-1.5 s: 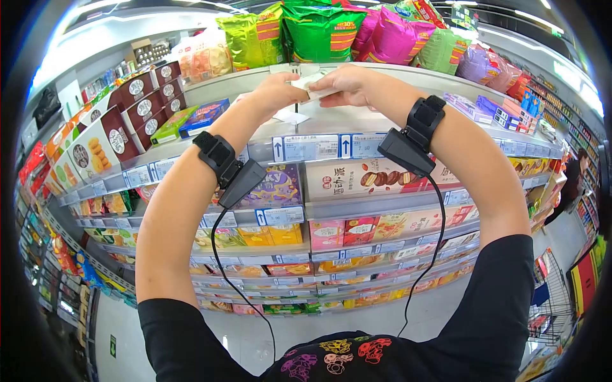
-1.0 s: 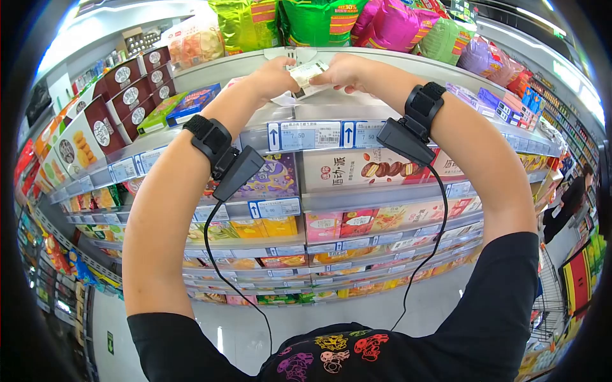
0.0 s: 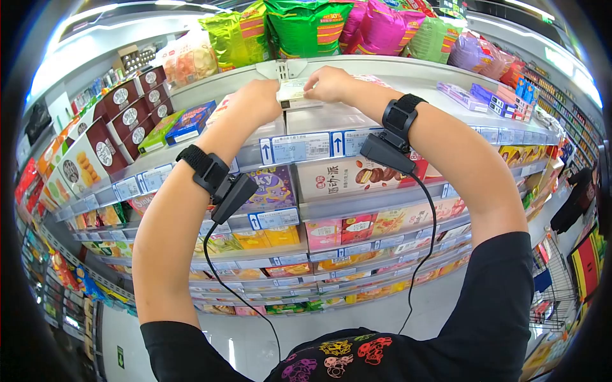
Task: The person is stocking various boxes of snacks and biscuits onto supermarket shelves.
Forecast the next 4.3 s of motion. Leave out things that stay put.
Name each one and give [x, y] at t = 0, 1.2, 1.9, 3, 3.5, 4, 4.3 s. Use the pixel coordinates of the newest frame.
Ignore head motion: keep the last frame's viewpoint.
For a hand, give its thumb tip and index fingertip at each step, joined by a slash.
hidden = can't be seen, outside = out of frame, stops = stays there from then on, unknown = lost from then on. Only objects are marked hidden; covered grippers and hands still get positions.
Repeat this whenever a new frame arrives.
white biscuit box: [292, 91] [293, 76] hidden hidden hidden hidden hidden
left hand: [268, 106]/[275, 87] [279, 78]/[284, 68] [496, 295]/[507, 282] [549, 263]/[549, 260] [546, 248]/[541, 245] [543, 254]/[538, 245] [548, 253]/[545, 250]
right hand: [306, 101]/[308, 93] [314, 84]/[318, 72] [494, 305]/[497, 298] [550, 292]/[552, 290] [550, 263]/[549, 265] [549, 258]/[547, 261] [551, 260]/[550, 261]

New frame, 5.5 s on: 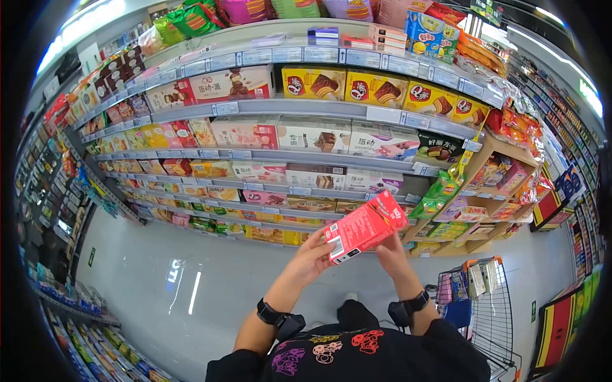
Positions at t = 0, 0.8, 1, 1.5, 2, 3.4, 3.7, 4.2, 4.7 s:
red Pocky box: [365, 227] [331, 145] [323, 149] [306, 139] [312, 105] [357, 32] stops
left hand: [333, 241]/[336, 226] [304, 137]/[309, 123] [298, 130]/[294, 120] [283, 131]/[278, 109] [284, 111]/[280, 77] [345, 31]/[345, 20] [347, 37]/[347, 21] [346, 35]/[342, 36] [345, 31]/[347, 34]
right hand: [376, 248]/[380, 216] [343, 136]/[339, 128] [335, 128]/[326, 127] [312, 128]/[315, 120] [298, 142]/[325, 89] [362, 34]/[362, 34] [364, 39]/[365, 35] [374, 37]/[377, 36] [378, 38]/[377, 41]

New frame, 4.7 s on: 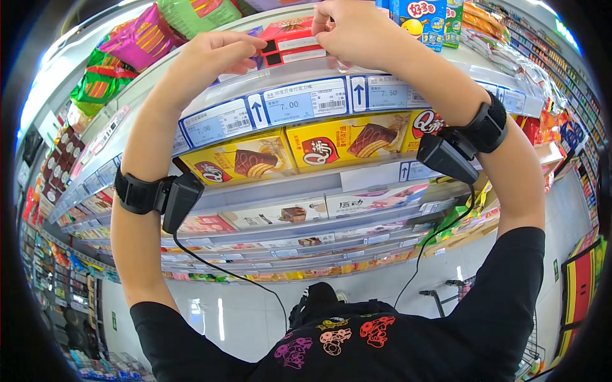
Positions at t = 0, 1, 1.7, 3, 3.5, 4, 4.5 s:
left hand: [251, 45]/[263, 45] [259, 54]/[263, 47] [257, 57]/[262, 48] [407, 371]/[417, 358] [495, 376]/[497, 372] [484, 363]/[481, 363] [489, 367]/[487, 367]
right hand: [329, 37]/[329, 42] [323, 32]/[314, 29] [322, 37]/[307, 27] [426, 378]/[434, 368] outside/[494, 381] [490, 366]/[486, 368] [484, 361]/[476, 368]

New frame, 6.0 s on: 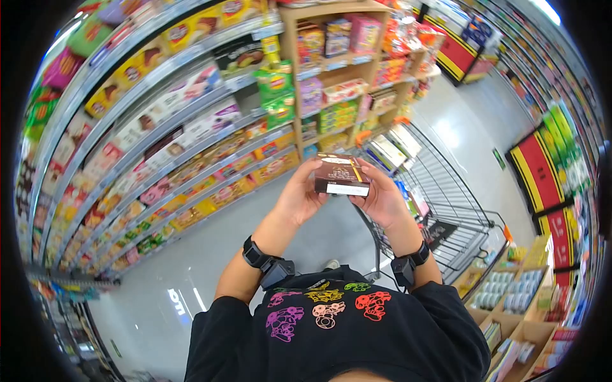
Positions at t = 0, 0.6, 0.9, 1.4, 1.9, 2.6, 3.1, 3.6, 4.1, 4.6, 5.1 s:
brown Pejoy biscuit box: [341, 175] [189, 197] [165, 198] [160, 189] [172, 195] [90, 252] [91, 251] [98, 230] [94, 216] [67, 221] [69, 228]
left hand: [317, 159]/[326, 159] [170, 188]/[180, 187] [151, 192]/[159, 190] [147, 189]/[154, 184] [159, 203]/[163, 187] [88, 264]/[83, 242] [91, 264]/[90, 242] [102, 242]/[98, 225] [98, 228]/[97, 212] [68, 228]/[70, 213] [69, 233]/[74, 219]
right hand: [368, 167]/[355, 159] [209, 182]/[210, 180] [180, 182]/[183, 180] [172, 172]/[171, 168] [182, 180]/[179, 170] [106, 269]/[98, 228] [102, 276]/[99, 231] [106, 252]/[100, 209] [100, 234]/[94, 203] [69, 230]/[70, 205] [67, 232]/[71, 212]

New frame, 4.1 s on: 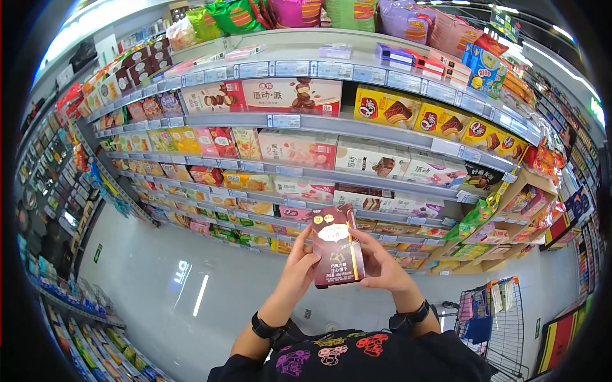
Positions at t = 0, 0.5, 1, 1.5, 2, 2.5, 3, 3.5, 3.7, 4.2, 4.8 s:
brown Pejoy biscuit box: [337, 245] [253, 196] [228, 195] [209, 192] [199, 192] [205, 188] [210, 188] [207, 193] [210, 193] [242, 100] [290, 33]
left hand: [317, 256]/[311, 226] [234, 198]/[242, 178] [215, 196]/[230, 182] [217, 200]/[220, 179] [189, 181]/[214, 177] [186, 178]/[228, 174] [195, 180]/[232, 177] [190, 185]/[223, 184] [195, 190]/[230, 192] [233, 137]/[230, 99] [283, 31]/[289, 34]
right hand: [359, 285]/[351, 231] [265, 222]/[271, 180] [234, 207]/[248, 180] [211, 231]/[209, 182] [214, 221]/[209, 198] [222, 222]/[219, 211] [222, 226]/[217, 215] [216, 233]/[205, 209] [217, 231]/[201, 203] [249, 148]/[253, 102] [288, 36]/[298, 28]

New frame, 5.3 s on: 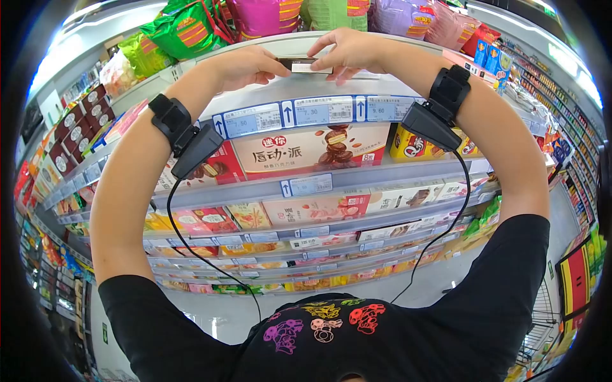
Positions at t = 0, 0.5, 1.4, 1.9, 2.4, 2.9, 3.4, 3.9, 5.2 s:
brown Pejoy biscuit box: [306, 65] [302, 66] [305, 68] [303, 67] [278, 40] hidden hidden hidden hidden
left hand: [285, 72]/[288, 73] [291, 75]/[290, 74] [286, 74]/[293, 68] [284, 73]/[291, 64] [252, 175]/[255, 139] [475, 277]/[486, 274] [501, 302]/[507, 295] [522, 262]/[520, 263] [505, 301]/[498, 300]
right hand: [311, 69]/[311, 59] [316, 76]/[311, 63] [318, 76]/[314, 64] [319, 76]/[316, 66] [418, 205]/[410, 195] [510, 323]/[515, 318] [495, 353]/[503, 348] [518, 300]/[520, 297] [513, 299]/[508, 300]

